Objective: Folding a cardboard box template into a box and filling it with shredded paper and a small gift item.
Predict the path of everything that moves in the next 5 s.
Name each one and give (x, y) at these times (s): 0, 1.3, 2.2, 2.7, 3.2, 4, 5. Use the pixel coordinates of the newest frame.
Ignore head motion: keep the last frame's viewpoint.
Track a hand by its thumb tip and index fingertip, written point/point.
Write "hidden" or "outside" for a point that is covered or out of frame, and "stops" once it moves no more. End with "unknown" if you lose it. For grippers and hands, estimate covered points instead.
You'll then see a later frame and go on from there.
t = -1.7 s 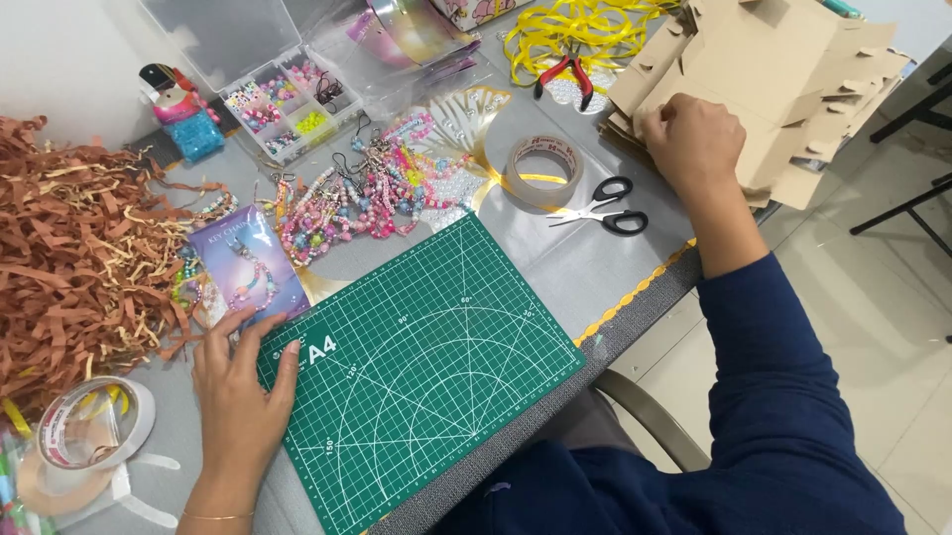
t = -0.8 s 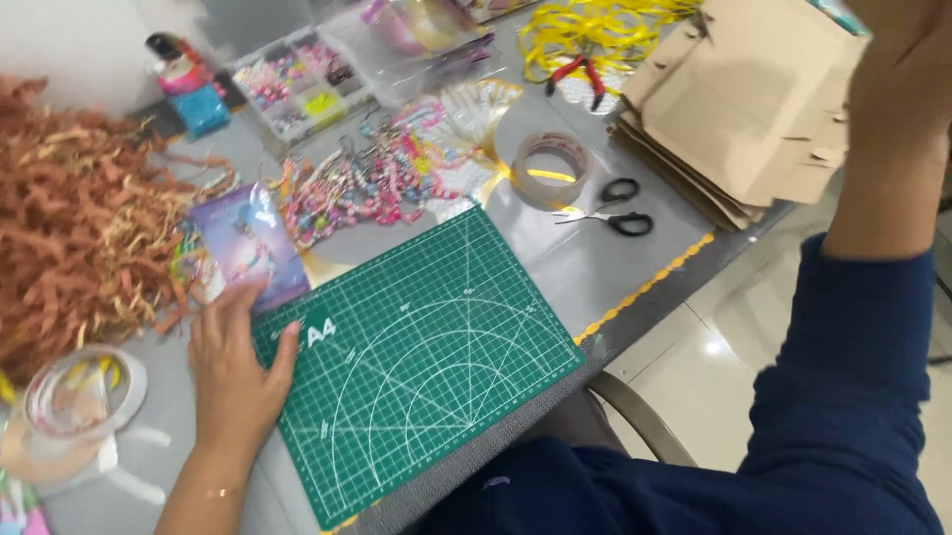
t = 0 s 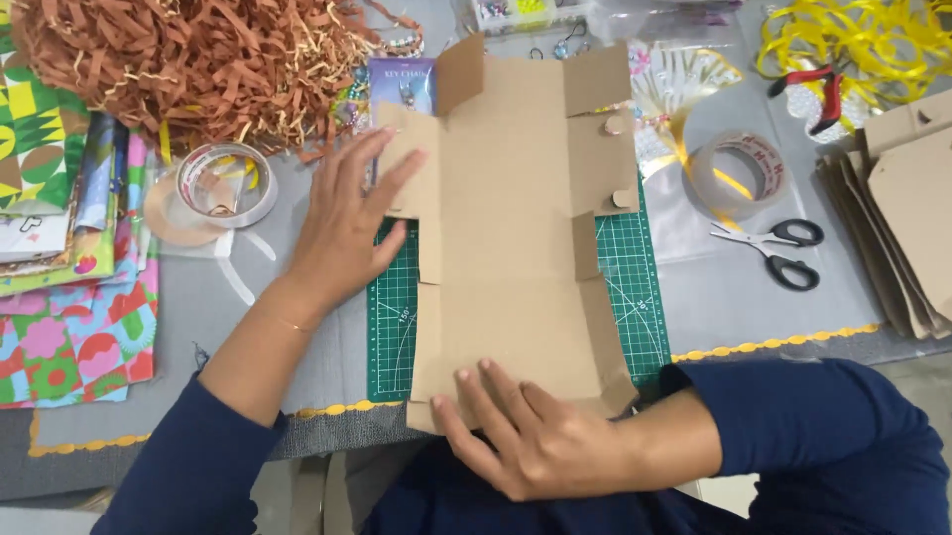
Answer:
brown cardboard box template: (513, 245) (516, 251) (515, 237) (552, 218) (555, 215) (588, 192) (580, 193)
left hand: (393, 219)/(418, 152) (510, 413)/(534, 375) (392, 159)/(388, 117) (485, 426)/(496, 321) (454, 328)/(437, 313) (461, 298)/(481, 247) (464, 284)/(443, 260)
right hand: (476, 423)/(443, 399) (602, 365)/(549, 343) (594, 383)/(570, 382) (812, 100)/(771, 59) (570, 332)/(560, 315) (546, 270)/(538, 265) (495, 297)/(494, 286)

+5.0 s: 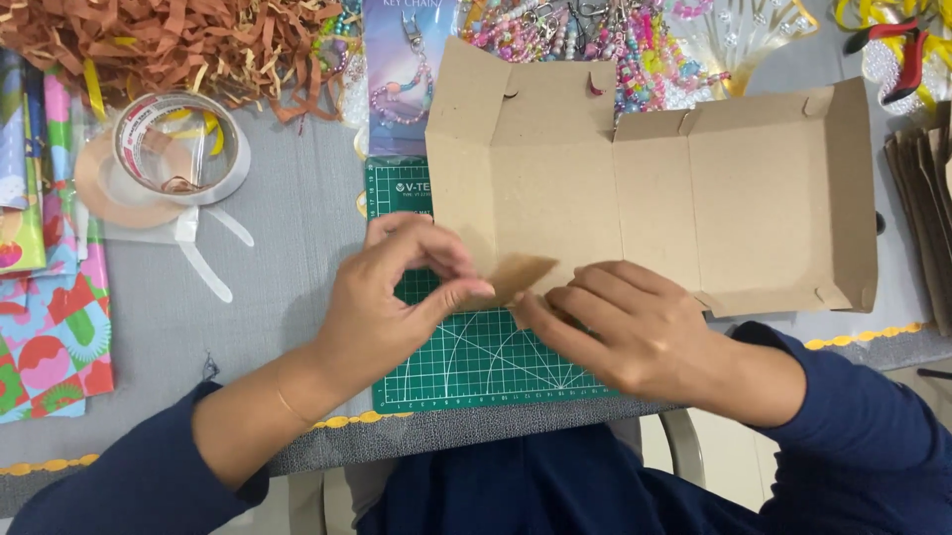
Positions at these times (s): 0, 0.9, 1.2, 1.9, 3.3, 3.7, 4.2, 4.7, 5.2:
brown cardboard box template: (640, 193) (667, 200) (660, 201) (642, 195) (641, 195) (648, 197) (633, 207) (448, 255) (489, 220)
left hand: (489, 299)/(464, 269) (460, 301)/(516, 266) (518, 308)/(512, 323) (505, 299)/(501, 317) (529, 311)/(515, 316) (519, 358)/(508, 322) (430, 293)/(479, 283) (299, 494)/(367, 475) (596, 392)/(592, 354)
right hand: (525, 312)/(526, 303) (530, 342)/(540, 331) (536, 352)/(545, 341) (544, 345)/(542, 333) (545, 337)/(537, 335) (557, 317)/(546, 319) (582, 379)/(575, 372) (641, 392)/(624, 383) (633, 413)/(619, 333)

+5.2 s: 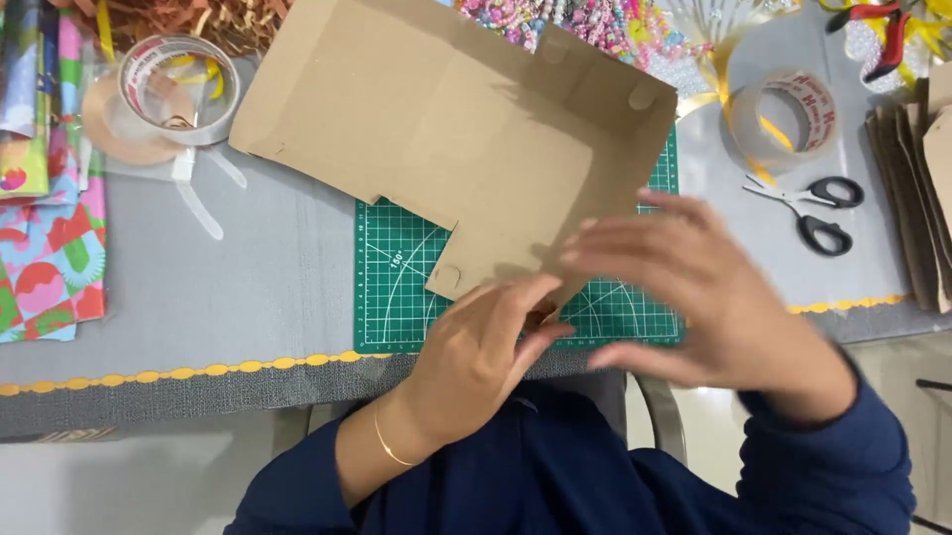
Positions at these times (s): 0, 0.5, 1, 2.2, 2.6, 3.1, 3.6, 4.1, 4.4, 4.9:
brown cardboard box template: (461, 149) (475, 154) (490, 157) (463, 179) (463, 179) (460, 174) (461, 176) (448, 185) (460, 205) (460, 210)
left hand: (563, 329)/(556, 283) (543, 334)/(526, 283) (561, 315)/(559, 316) (561, 339)/(556, 350) (565, 336)/(555, 350) (562, 323)/(557, 338) (549, 303)/(553, 316) (547, 300)/(549, 311) (514, 292)/(507, 299) (514, 296)/(510, 303)
right hand: (593, 338)/(581, 259) (607, 269)/(624, 273) (570, 279)/(614, 278) (585, 331)/(581, 318) (588, 333)/(585, 327) (562, 376)/(576, 329) (570, 340)/(574, 318) (592, 316)/(581, 319) (659, 266)/(635, 282) (627, 261)/(620, 286)

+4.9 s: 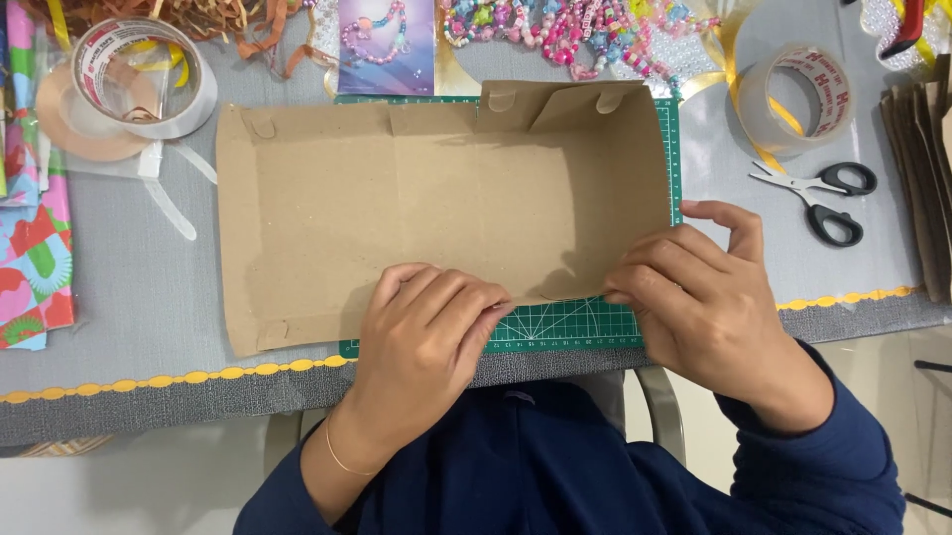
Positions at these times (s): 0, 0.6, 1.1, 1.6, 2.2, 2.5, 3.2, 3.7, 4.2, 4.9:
brown cardboard box template: (446, 208) (442, 204) (460, 203) (472, 193) (489, 200) (501, 191) (510, 189) (504, 201) (512, 219) (530, 231)
left hand: (505, 299)/(501, 306) (391, 295)/(404, 296) (477, 303)/(475, 314) (442, 292)/(440, 300) (507, 299)/(484, 317) (537, 288)/(515, 310) (537, 286)/(531, 299) (564, 367)/(546, 313) (540, 302)/(541, 330) (467, 305)/(474, 304)
right hand: (624, 261)/(616, 287) (638, 260)/(631, 280) (565, 293)/(579, 296) (593, 293)/(585, 291) (540, 339)/(547, 336) (564, 342)/(562, 333) (568, 329)/(563, 320) (575, 316)/(582, 324) (572, 319)/(585, 323) (681, 286)/(665, 271)

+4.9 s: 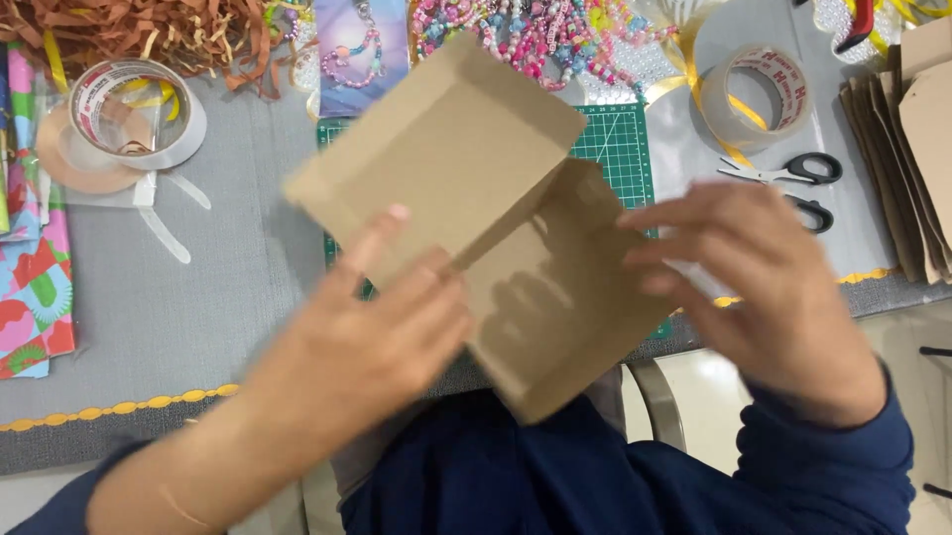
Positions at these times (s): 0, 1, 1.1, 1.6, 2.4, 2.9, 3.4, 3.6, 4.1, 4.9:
brown cardboard box template: (498, 230) (526, 158) (533, 166) (512, 163) (514, 155) (513, 161) (506, 173) (512, 178) (506, 180) (501, 176)
left hand: (443, 305)/(451, 305) (471, 302)/(459, 241) (498, 327)/(472, 279) (479, 262)/(473, 263) (453, 252)/(458, 259) (487, 277)/(480, 292) (508, 285)/(484, 307) (496, 286)/(483, 319) (501, 295)/(496, 303) (489, 278)/(484, 277)
right hand: (645, 274)/(630, 261) (560, 240)/(546, 255) (544, 245)/(536, 259) (536, 267)/(538, 271) (578, 252)/(583, 257) (545, 257)/(551, 260) (518, 270)/(509, 267) (517, 274)/(510, 269) (512, 274)/(506, 272) (500, 299)/(500, 275)

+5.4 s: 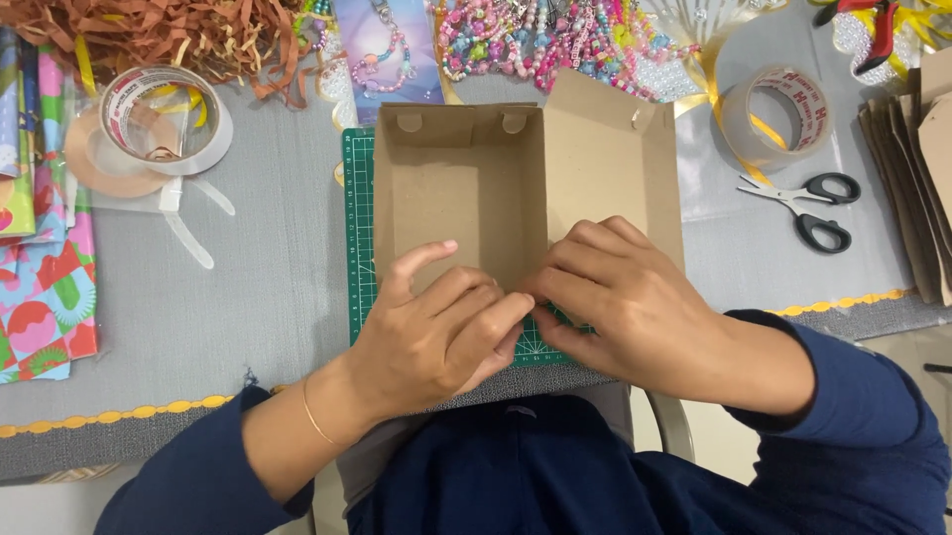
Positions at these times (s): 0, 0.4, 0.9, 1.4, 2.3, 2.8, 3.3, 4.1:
brown cardboard box template: (531, 193) (525, 183) (527, 204) (494, 229) (562, 129) (573, 108) (563, 100) (572, 109)
left hand: (511, 300)/(521, 297) (417, 281)/(442, 265) (369, 206)/(371, 172) (321, 148)/(347, 232) (480, 206)/(459, 199) (452, 243)/(437, 201) (423, 183)/(403, 190) (417, 195)/(458, 211)
right hand: (531, 300)/(532, 294) (570, 258)/(540, 273) (602, 279)/(575, 270) (661, 161)/(668, 130) (522, 100)/(513, 41) (509, 207)/(490, 199) (497, 210)/(494, 205) (463, 241)/(487, 253)

